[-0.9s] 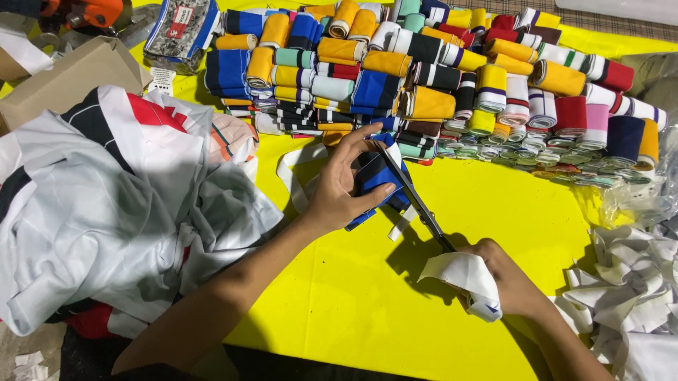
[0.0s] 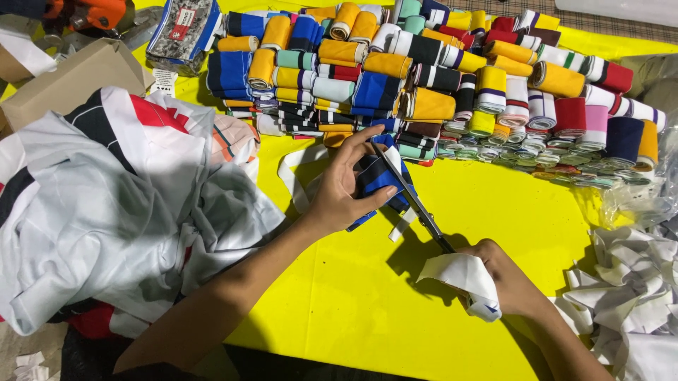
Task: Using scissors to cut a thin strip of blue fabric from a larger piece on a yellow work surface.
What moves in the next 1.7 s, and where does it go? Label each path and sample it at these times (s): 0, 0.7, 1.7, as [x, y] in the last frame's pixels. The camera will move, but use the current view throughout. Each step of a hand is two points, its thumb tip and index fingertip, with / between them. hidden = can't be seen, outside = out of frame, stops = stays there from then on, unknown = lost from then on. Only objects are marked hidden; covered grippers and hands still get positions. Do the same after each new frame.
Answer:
large black scissors: [426, 218] [427, 218] [440, 216]
left hand: [393, 190]/[380, 128] [393, 191]/[379, 129] [385, 171]/[368, 123]
right hand: [462, 306]/[461, 267] [451, 304]/[460, 285] [465, 290]/[474, 255]

